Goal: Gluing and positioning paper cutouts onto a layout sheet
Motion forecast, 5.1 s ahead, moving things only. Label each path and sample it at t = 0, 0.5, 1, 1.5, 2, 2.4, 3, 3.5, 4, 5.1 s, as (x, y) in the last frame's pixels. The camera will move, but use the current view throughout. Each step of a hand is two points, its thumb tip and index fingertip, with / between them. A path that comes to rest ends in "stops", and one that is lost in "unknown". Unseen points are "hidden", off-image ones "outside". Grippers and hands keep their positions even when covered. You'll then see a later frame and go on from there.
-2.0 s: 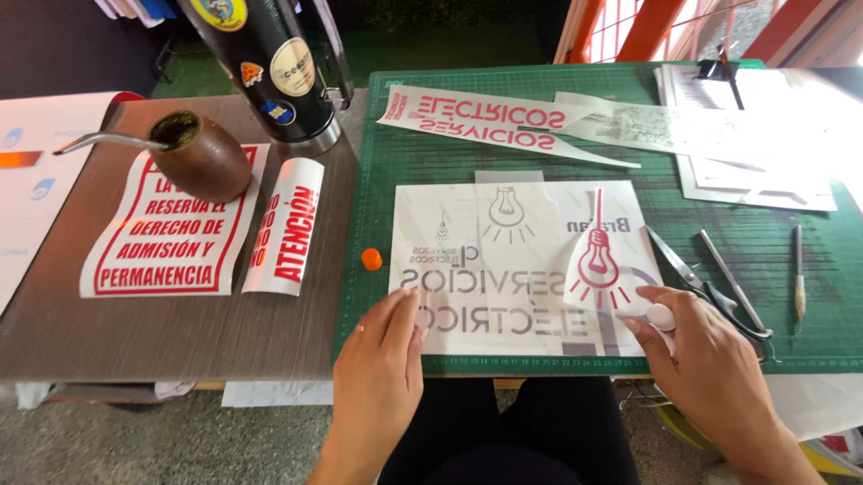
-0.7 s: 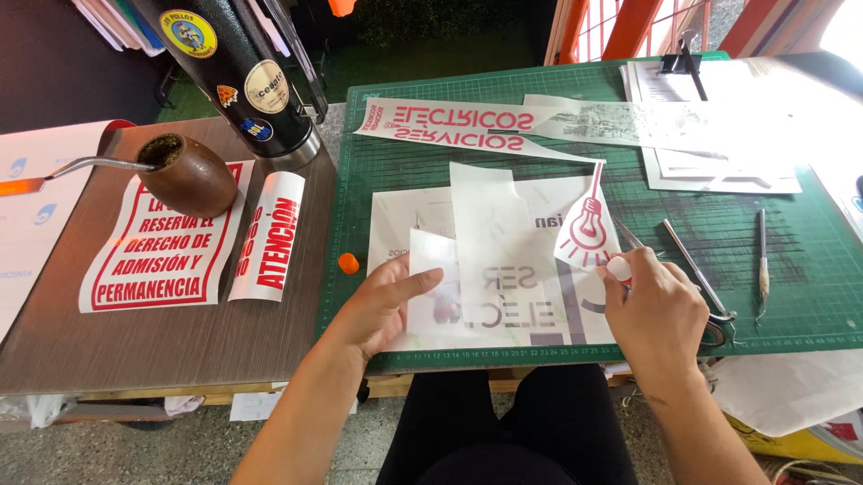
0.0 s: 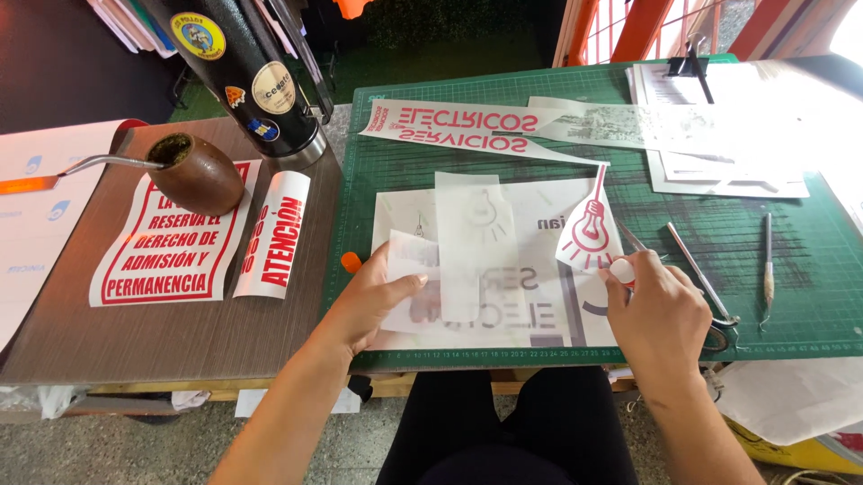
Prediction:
glue stick: (622, 272) (625, 273) (628, 273) (628, 274) (630, 274) (630, 273) (636, 277) (628, 179) (503, 217) (482, 210)
left hand: (422, 275)/(423, 242) (399, 292)/(380, 242) (394, 294)/(375, 237) (393, 294)/(379, 242) (397, 296)/(382, 245) (400, 296)/(387, 248) (507, 382)/(515, 309) (505, 378)/(521, 303) (504, 381)/(520, 297) (508, 378)/(515, 288)
right hand: (607, 273)/(628, 274) (609, 272)/(625, 274) (610, 273)/(627, 277) (610, 275)/(630, 279) (611, 272)/(627, 276) (612, 274)/(628, 276) (616, 274)/(632, 259) (610, 201)/(617, 182) (512, 230)/(494, 208) (490, 221)/(472, 199)

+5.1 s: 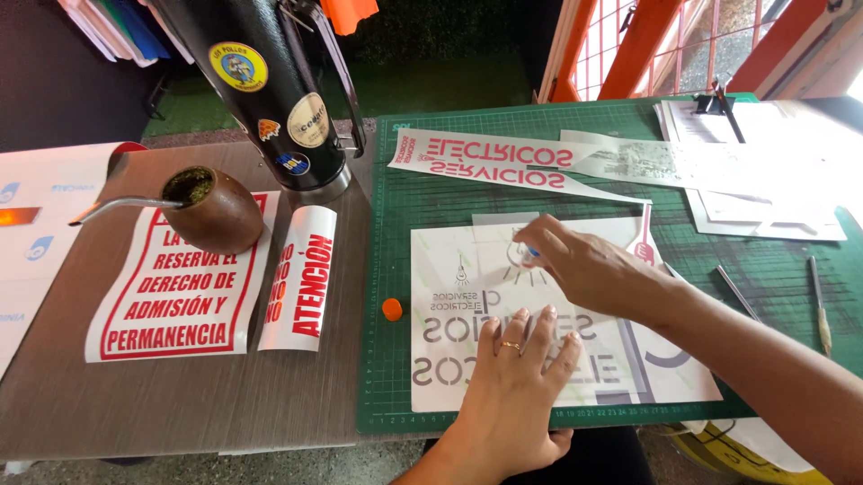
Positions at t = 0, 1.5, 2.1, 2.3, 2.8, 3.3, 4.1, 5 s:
glue stick: (529, 252) (644, 295) (759, 383) (744, 376) (723, 305) (670, 296) (629, 325) (656, 340)
red light bulb cutout: (645, 247) (648, 270) (659, 334) (645, 333) (619, 320) stops
left hand: (567, 435)/(573, 337) (579, 441)/(574, 336) (580, 435)/(571, 338) (582, 437)/(570, 339) (598, 459)/(591, 350) (622, 468)/(606, 376) (608, 453)/(610, 371) (594, 443)/(613, 374)
right hand: (537, 263)/(519, 240) (646, 278)/(643, 292) (720, 355)/(745, 377) (702, 348)/(730, 372) (723, 323)/(715, 293) (655, 318)/(657, 289) (623, 342)/(624, 319) (648, 357)/(645, 333)

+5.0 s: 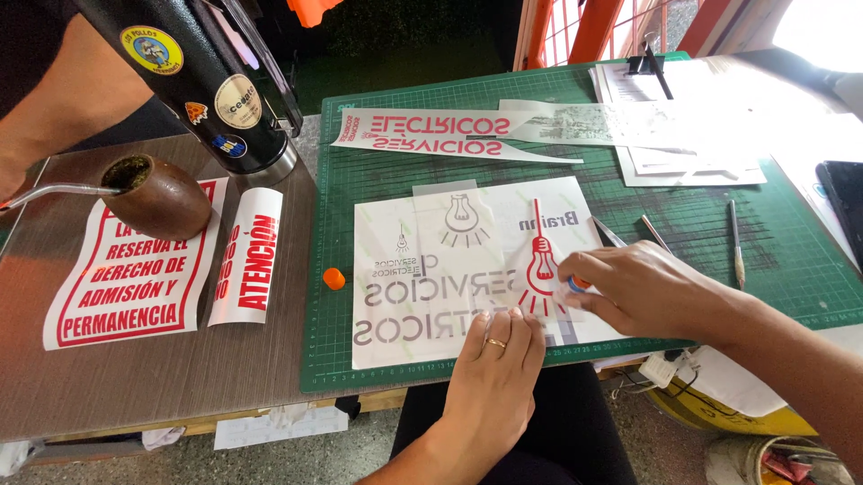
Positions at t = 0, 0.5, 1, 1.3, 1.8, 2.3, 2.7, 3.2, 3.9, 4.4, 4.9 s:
glue stick: (576, 284) (575, 261) (542, 273) (576, 201) (540, 251) (564, 243) (543, 238) (547, 238) (630, 269) (826, 276) (828, 281)
red light bulb cutout: (542, 267) (542, 267) (542, 267) (542, 267) (542, 267) (542, 267) (542, 267) (542, 267) (542, 267) (550, 281) (541, 308)
left hand: (526, 385)/(534, 317) (521, 379)/(545, 321) (516, 371)/(545, 320) (514, 371)/(546, 321) (517, 358)/(543, 320) (515, 354)/(543, 321) (511, 360)/(542, 322) (507, 362)/(542, 322) (510, 363)/(543, 325) (552, 380)/(542, 326) (468, 315)/(476, 319)
right hand: (568, 300)/(568, 280) (566, 274)/(575, 256) (533, 284)/(537, 264) (557, 207)/(578, 192) (533, 261)/(537, 242) (559, 254)/(563, 233) (540, 247)/(536, 228) (541, 250)/(546, 227) (604, 275)/(607, 263) (827, 278)/outside (825, 284)/(848, 275)

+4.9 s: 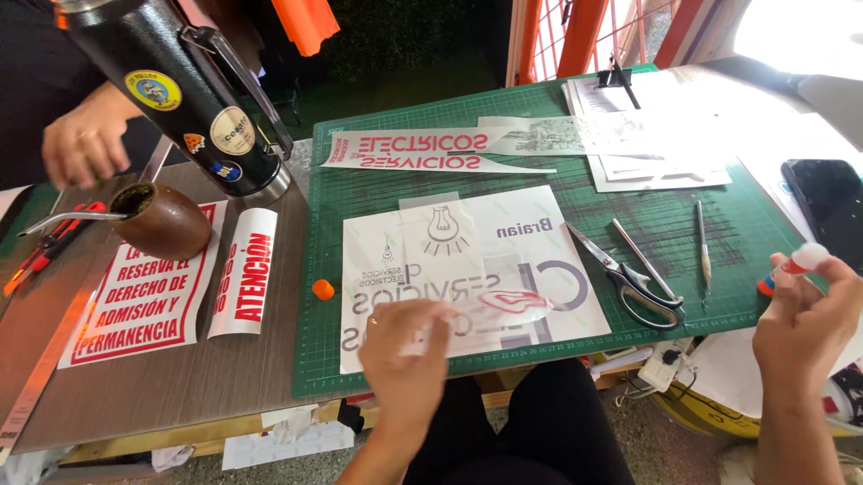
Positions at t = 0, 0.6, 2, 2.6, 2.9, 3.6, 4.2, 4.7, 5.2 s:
glue stick: (792, 269) (780, 259) (761, 273) stops
red light bulb cutout: (510, 302) (449, 236) (449, 212) (446, 217) (444, 218) (441, 218) (441, 218) (442, 219) (439, 226)
left hand: (444, 311)/(449, 314) (424, 303)/(422, 302) (421, 284)/(411, 234) (421, 284)/(425, 252) stops
right hand: (790, 273)/(810, 263) (757, 264)/(797, 262) (472, 226)/(475, 218) (468, 226)/(475, 219) (466, 225)/(472, 219) (464, 222)/(469, 217) (463, 223)/(469, 217) (470, 238)/(480, 222) (400, 184)/(411, 161)

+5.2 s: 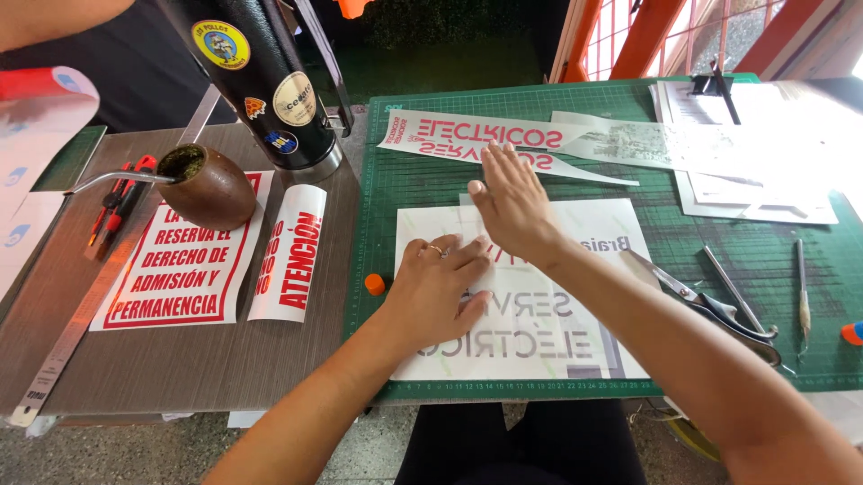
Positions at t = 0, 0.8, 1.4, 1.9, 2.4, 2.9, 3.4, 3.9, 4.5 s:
red SERVICIOS ELÉCTRICOS strip: (473, 140) (473, 140) (473, 140) (473, 140) (473, 140) (469, 140) (498, 118) (537, 265) (523, 294)
black-handled scissors: (703, 302) (703, 302) (703, 302) (703, 302) (702, 303) (760, 388) (671, 388) (806, 442) (747, 450)
left hand: (483, 296)/(491, 264) (483, 297)/(466, 264) (472, 282)/(463, 265) (467, 294)/(474, 276) (460, 181)/(481, 194) (531, 179)/(524, 120) (578, 103)/(571, 87) (637, 262)/(635, 241) (619, 301)/(611, 266)
right hand: (472, 183)/(482, 156) (455, 202)/(476, 167) (477, 196)/(480, 169) (773, 221)/(746, 198) (725, 341)/(685, 282) (741, 374)/(717, 365) (647, 381)/(624, 373) (755, 467)/(656, 375) (700, 458)/(630, 392)

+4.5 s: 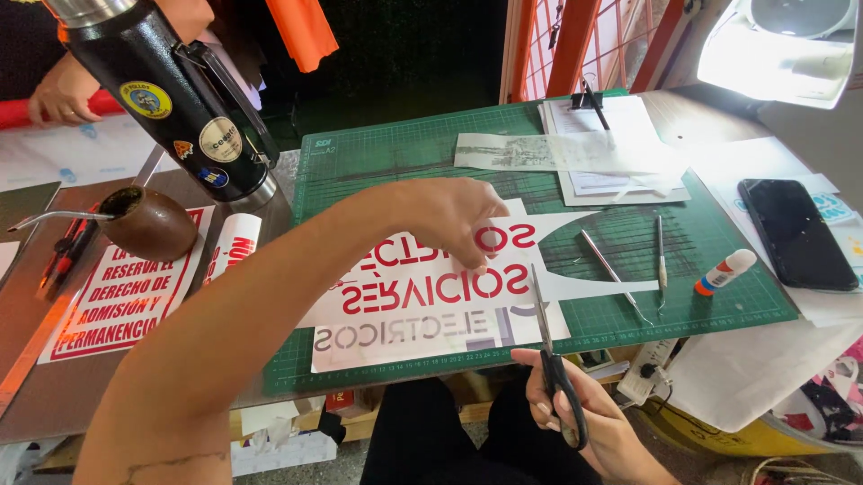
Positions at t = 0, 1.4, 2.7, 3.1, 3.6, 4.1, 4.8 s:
red SERVICIOS ELÉCTRICOS strip: (411, 276) (417, 303) (418, 352) (418, 342) (369, 304) (393, 284) (412, 255)
black-handled scissors: (550, 361) (563, 370) (566, 364) (565, 362) (579, 319) (592, 365) (658, 365)
white paper offcuts: hidden (573, 287) (573, 287) (573, 287) (573, 287) (573, 344) (680, 372)
left hand: (482, 271)/(471, 242) (498, 300)/(507, 283) (519, 353)/(504, 332) (512, 341)/(509, 324) (447, 248)/(444, 244) (441, 209)/(431, 205) (418, 181)/(413, 160)
right hand: (558, 393)/(517, 354) (567, 398)/(524, 364) (566, 398)/(543, 380) (565, 396)/(544, 373) (584, 346)/(551, 282) (580, 356)/(579, 328) (625, 346)/(666, 346)

